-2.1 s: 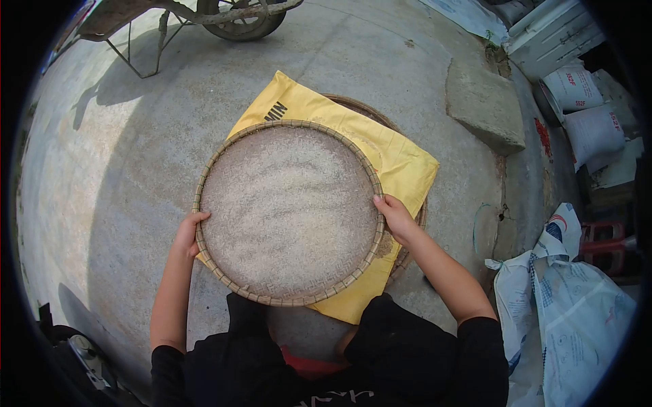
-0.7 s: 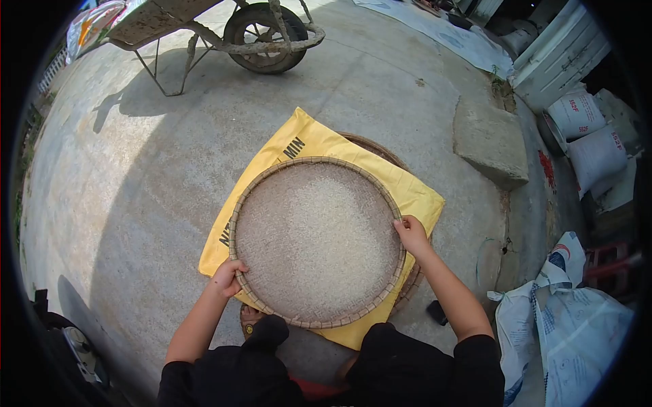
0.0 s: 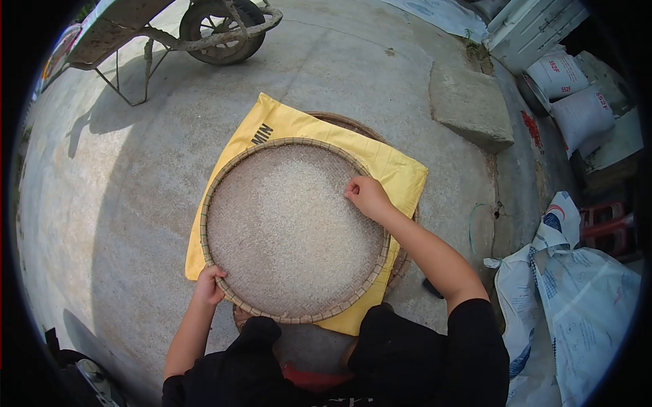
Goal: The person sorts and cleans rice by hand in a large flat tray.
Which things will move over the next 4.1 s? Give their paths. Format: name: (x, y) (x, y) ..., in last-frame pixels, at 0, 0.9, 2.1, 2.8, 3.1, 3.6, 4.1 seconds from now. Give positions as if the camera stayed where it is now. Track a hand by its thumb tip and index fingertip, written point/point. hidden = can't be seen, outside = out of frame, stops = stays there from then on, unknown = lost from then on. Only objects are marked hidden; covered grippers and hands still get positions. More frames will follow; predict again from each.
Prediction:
right hand: (347, 195)/(351, 194) (343, 207)/(342, 203) (363, 218)/(362, 213) (337, 203)/(336, 203) (353, 203)/(350, 201) (340, 206)/(342, 201) (323, 197)/(327, 196)

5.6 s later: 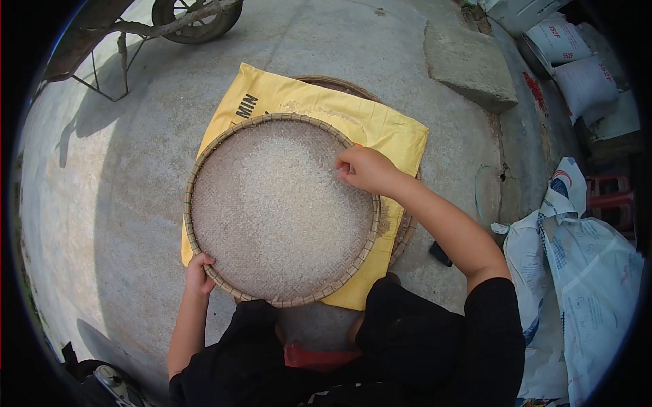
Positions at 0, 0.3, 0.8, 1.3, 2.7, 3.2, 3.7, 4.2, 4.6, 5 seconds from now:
round woven bamboo tray of rice: (282, 210) (288, 209) (292, 210) (285, 207) hidden (294, 209) (290, 200) (305, 179) (306, 180) (324, 179)
right hand: (344, 174)/(344, 169) (311, 164)/(312, 160) (321, 163)/(322, 161) (332, 155)/(333, 152) (293, 144)/(298, 141) (317, 156)/(323, 154) (384, 167)/(375, 169) (407, 176)/(386, 173) (404, 175)/(386, 174) (422, 173)/(404, 169)

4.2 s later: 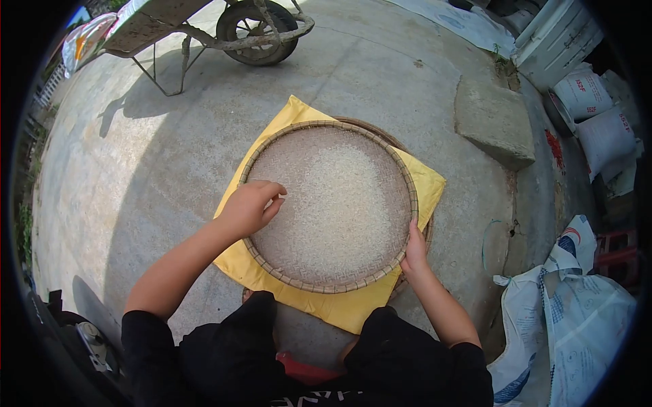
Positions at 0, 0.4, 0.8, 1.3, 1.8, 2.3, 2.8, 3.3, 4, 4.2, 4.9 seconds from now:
round woven bamboo tray of rice: (329, 207) (330, 208) (345, 210) (327, 214) (341, 208) (347, 201) (336, 204) (346, 202) (338, 206) (346, 207) (353, 210)
left hand: (278, 204)/(281, 193) (317, 232)/(316, 227) (257, 231)/(250, 227) (312, 238)/(313, 229) (264, 222)/(259, 219) (298, 217)/(297, 204) (299, 229)/(296, 224) (266, 223)/(264, 213) (282, 226)/(281, 222) (250, 241)/(248, 235) (336, 225)/(345, 214)
right hand: (415, 217)/(398, 213) (413, 216)/(398, 214) (429, 217)/(415, 212) (411, 218)/(397, 215) (424, 217)/(410, 213) (430, 216)/(416, 210) (422, 215)/(409, 210) (428, 216)/(413, 211) stops

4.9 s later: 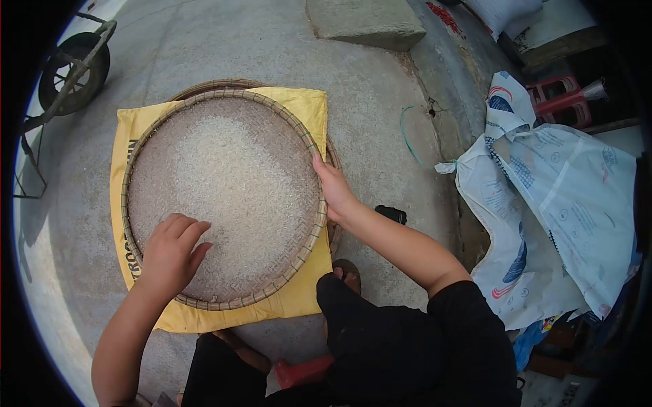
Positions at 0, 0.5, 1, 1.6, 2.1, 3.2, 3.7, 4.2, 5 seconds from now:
left hand: (205, 245)/(204, 227) (213, 247)/(214, 242) (162, 290)/(159, 285) (210, 255)/(206, 247) (158, 297)/(153, 297) unknown
right hand: (317, 154)/(298, 161) (320, 155)/(301, 158) (323, 155)/(304, 157) (317, 153)/(300, 156) (321, 156)/(303, 158) (327, 158)/(305, 157) (332, 166)/(308, 162) unknown

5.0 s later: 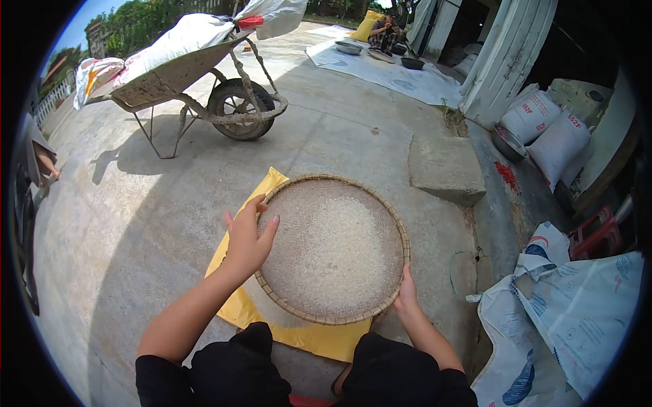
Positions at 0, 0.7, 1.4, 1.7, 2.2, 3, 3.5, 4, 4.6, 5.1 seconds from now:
round woven bamboo tray of rice: (329, 249) (313, 260) (326, 262) (329, 269) (327, 266) (326, 268) (317, 258) (305, 265) stops
left hand: (270, 217)/(267, 199) (309, 266)/(307, 266) (267, 249)/(265, 246) (257, 267)/(254, 264) (282, 254)/(281, 249) (250, 270)/(247, 263) (261, 290)/(269, 280) (249, 298)/(256, 286) stops
right hand: (407, 262)/(391, 258) (389, 260)/(375, 259) (398, 268)/(383, 268) (397, 271)/(385, 271) (395, 268)/(382, 268) (393, 270)/(381, 269) (391, 252)/(390, 251) (333, 277)/(333, 273) stops

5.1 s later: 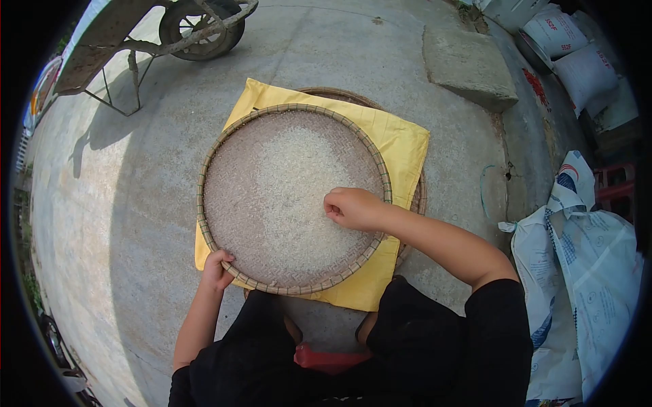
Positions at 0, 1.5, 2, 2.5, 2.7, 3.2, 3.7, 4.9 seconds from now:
round woven bamboo tray of rice: (294, 198) (313, 197) (308, 193) (297, 184) (291, 179) (300, 190) (301, 204) (309, 203)
left hand: (230, 258)/(237, 238) (247, 260)/(255, 236) (244, 260)/(253, 236) (241, 255)/(250, 231) (238, 253)/(245, 230) (238, 256)/(248, 235) (227, 208)/(234, 206) (237, 217)/(242, 211)
right hand: (333, 216)/(335, 213) (252, 226)/(242, 205) (310, 164)/(321, 139) (306, 250)/(285, 236) (331, 209)/(321, 184) (376, 162)/(388, 135) (394, 189)/(393, 195) (397, 182)/(403, 185)

